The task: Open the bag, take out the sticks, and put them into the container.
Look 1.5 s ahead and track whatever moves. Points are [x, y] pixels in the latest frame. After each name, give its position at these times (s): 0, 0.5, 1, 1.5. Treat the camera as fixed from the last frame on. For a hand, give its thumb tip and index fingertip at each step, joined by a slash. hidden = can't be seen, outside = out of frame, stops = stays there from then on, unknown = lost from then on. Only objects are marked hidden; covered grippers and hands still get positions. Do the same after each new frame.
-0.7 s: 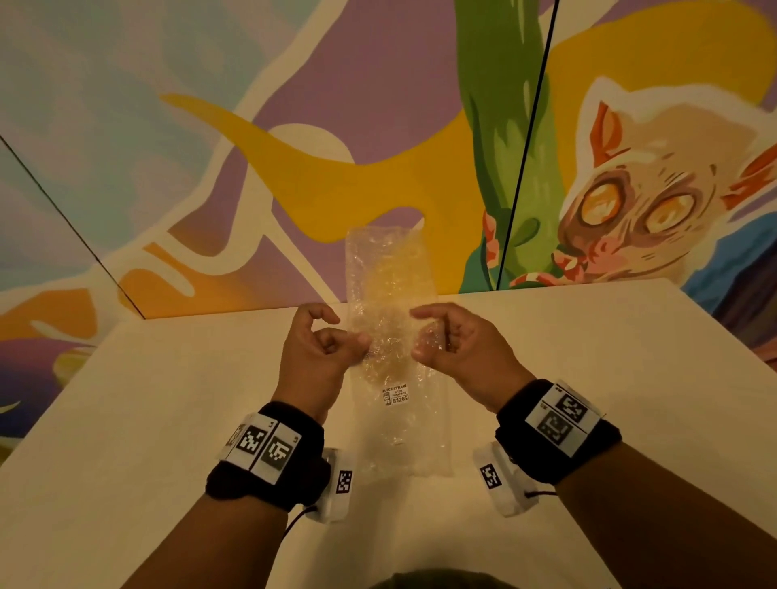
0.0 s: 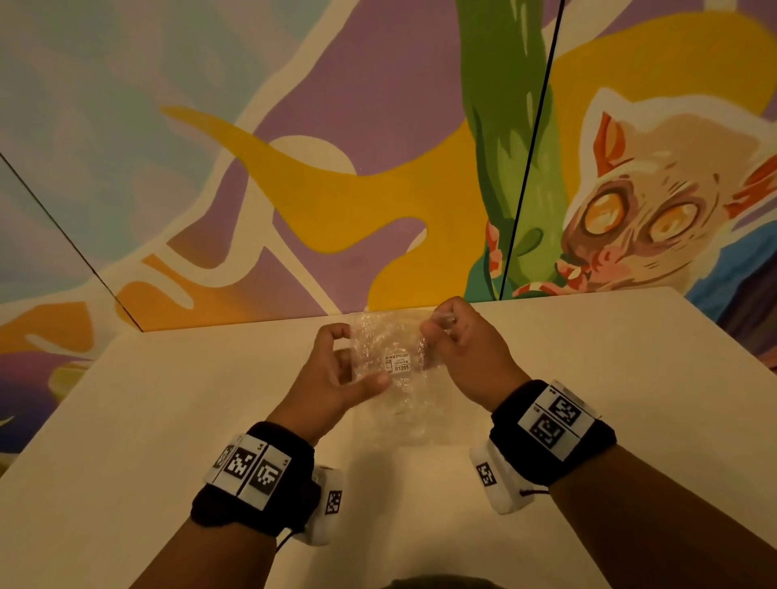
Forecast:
clear plastic bag with white label: [396, 370] [369, 365] [291, 373] [301, 379]
left hand: [389, 374]/[363, 336] [349, 419]/[348, 380] [269, 408]/[271, 381] [282, 393]/[289, 375]
right hand: [420, 320]/[430, 326] [368, 404]/[370, 342] [337, 415]/[322, 394] [355, 398]/[347, 391]

